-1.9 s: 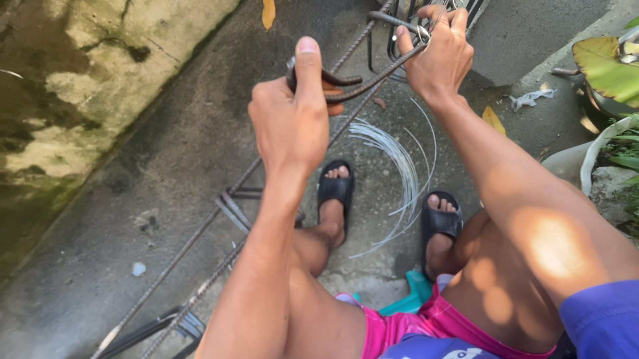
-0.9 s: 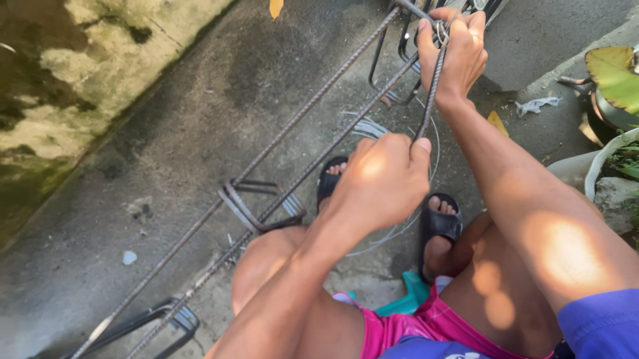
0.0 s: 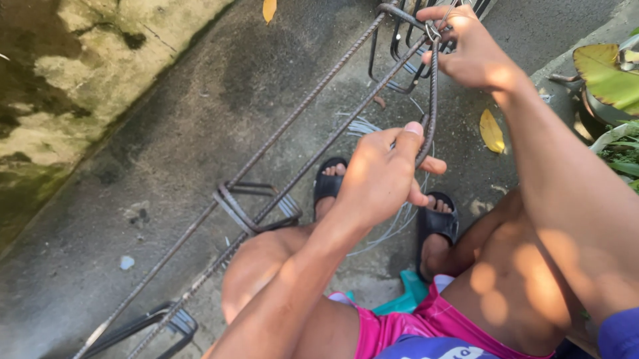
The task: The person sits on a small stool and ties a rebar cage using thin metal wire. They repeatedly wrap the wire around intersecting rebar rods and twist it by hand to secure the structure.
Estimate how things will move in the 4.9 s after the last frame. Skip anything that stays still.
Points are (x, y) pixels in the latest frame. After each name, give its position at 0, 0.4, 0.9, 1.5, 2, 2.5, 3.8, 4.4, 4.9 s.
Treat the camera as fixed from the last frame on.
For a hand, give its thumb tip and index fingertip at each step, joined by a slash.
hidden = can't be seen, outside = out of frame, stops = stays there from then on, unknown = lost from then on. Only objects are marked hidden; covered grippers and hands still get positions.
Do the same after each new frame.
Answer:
bent rebar tying hook: (432, 112) (436, 112) (435, 113) (434, 115) (431, 113) (431, 115) (366, 64) (426, 68) (477, 103)
left hand: (415, 124)/(424, 158) (428, 137)/(435, 170) (431, 144)/(438, 173) (433, 145)/(435, 175) (429, 141)/(433, 173) (431, 147)/(432, 175) (317, 47)/(334, 31) (420, 90)/(418, 49) (505, 174)/(513, 136)
right hand: (425, 57)/(419, 20) outside/(452, 5) outside/(434, 9) (397, 44)/(385, 47) (394, 34)/(417, 4) (407, 34)/(409, 26) (410, 33)/(416, 32) (411, 30)/(415, 30) (414, 30)/(428, 8)

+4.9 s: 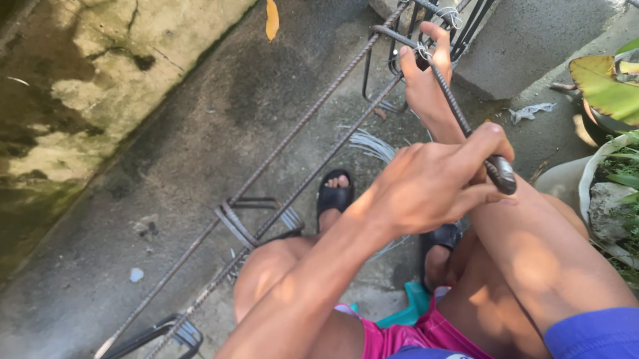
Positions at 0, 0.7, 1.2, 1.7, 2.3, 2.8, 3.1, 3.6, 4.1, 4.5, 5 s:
bent rebar tying hook: (463, 124) (489, 74) (471, 74) (449, 75) (308, 74) (305, 82) (304, 84) (343, 68) (342, 58) (341, 51) (344, 65)
left hand: (493, 192)/(498, 156) (563, 124)/(562, 137) unknown
right hand: (407, 49)/(420, 28) (407, 48)/(432, 53) (405, 51)/(425, 60) (400, 47)/(431, 43) (347, 95)/(360, 109) (306, 148)/(315, 150) (310, 169)/(326, 164) (343, 198)/(345, 179) (333, 187)/(339, 173) (345, 185)/(348, 167) (342, 186)/(344, 163)

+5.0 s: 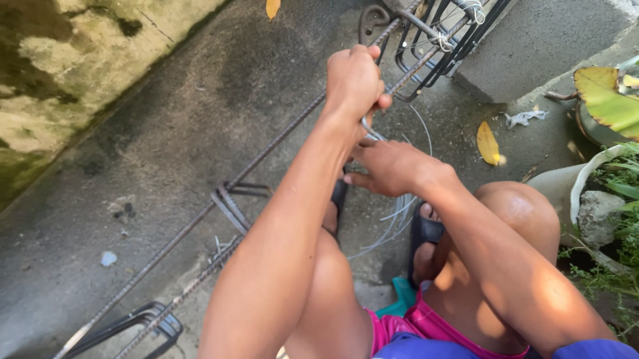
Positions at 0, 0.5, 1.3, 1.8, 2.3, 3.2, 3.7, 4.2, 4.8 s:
bent rebar tying hook: (361, 52) (383, 37) (312, 15) (338, 53) (342, 17) (343, 16) (344, 31) (329, 44) (328, 46)
left hand: (360, 56)/(377, 50) (382, 51)/(369, 60) (315, 27)/(306, 10) (336, 68)/(336, 79) (338, 46)/(335, 11) (334, 52)/(332, 11) (339, 64)/(338, 30) (323, 69)/(324, 72) (325, 67)/(335, 67)
right hand: (345, 180)/(346, 156) (351, 178)/(354, 160) (350, 183)/(356, 166) (345, 184)/(349, 167) (349, 183)/(353, 165) (359, 125)/(359, 102) (357, 131)/(359, 103) (356, 136)/(358, 102) (357, 138)/(357, 106)

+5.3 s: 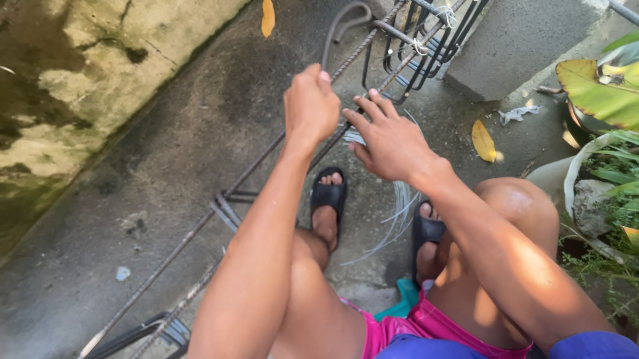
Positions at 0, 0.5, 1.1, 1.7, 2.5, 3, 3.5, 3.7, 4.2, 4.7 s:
bent rebar tying hook: (326, 60) (308, 46) (331, 91) (286, 151) (278, 138) (274, 157) (262, 164) stops
left hand: (323, 76)/(324, 87) (309, 65)/(307, 58) (316, 104)/(318, 108) (289, 140)/(279, 131) (290, 132)/(287, 149) (285, 140)/(276, 149) (337, 136)/(323, 135) (376, 148)/(374, 146) (371, 149)/(368, 151) (371, 147)/(371, 152)
right hand: (351, 145)/(346, 110) (349, 144)/(346, 110) (378, 83)/(362, 43) (331, 151)/(327, 143) (296, 168)/(293, 147) (292, 179)/(286, 157) (354, 121)/(350, 140) (402, 129)/(391, 134) (384, 222)/(386, 211) (380, 219)/(385, 215)

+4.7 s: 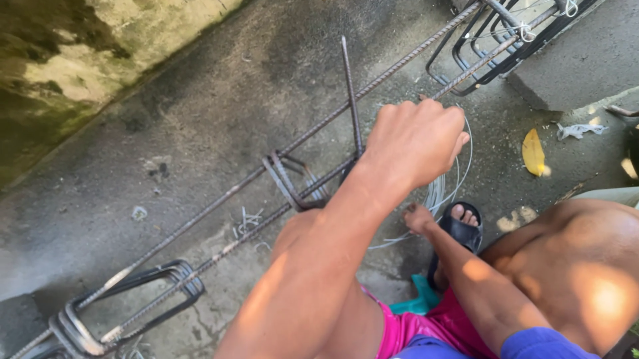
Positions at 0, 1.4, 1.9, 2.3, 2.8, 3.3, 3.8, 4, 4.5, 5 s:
long thin wire strand: hidden (458, 156) outside outside outside outside outside outside outside outside
left hand: (454, 130)/(446, 137) (469, 132)/(449, 133) (474, 88)/(447, 100) (423, 37)/(423, 5) outside outside outside (272, 8)/outside (300, 7)/(308, 7) (336, 50)/(342, 45)
right hand: (402, 211)/(407, 208) (433, 162)/(437, 158) (580, 133)/(586, 111) (586, 24)/outside (545, 95)/(508, 83) (551, 93)/(513, 74) (624, 61)/(592, 46) outside outside outside/(628, 37)

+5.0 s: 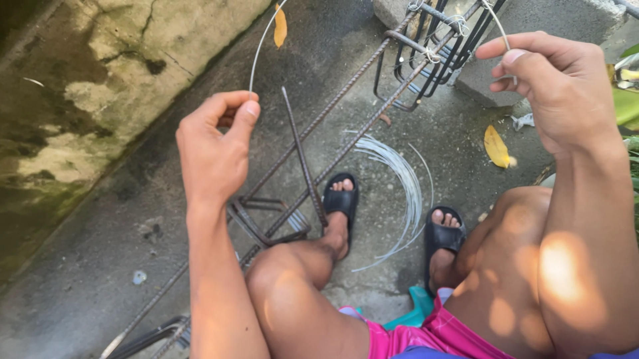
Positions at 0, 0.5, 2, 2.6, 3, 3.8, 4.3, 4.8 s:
long thin wire strand: (282, 4) outside outside outside outside (450, 3) outside outside
left hand: (252, 105)/(257, 100) (347, 101)/(354, 88) (387, 115)/(394, 118) (430, 172)/(436, 176) (427, 174)/(435, 174) (412, 182)/(414, 180) (415, 180)/(423, 180) (423, 176)/(430, 178)
right hand: (506, 58)/(485, 48) (412, 95)/(405, 87) (393, 110)/(382, 93) (458, 63)/(402, 91) (423, 65)/(405, 101) (390, 77)/(392, 109) (387, 82)/(387, 112) (387, 90)/(390, 121)

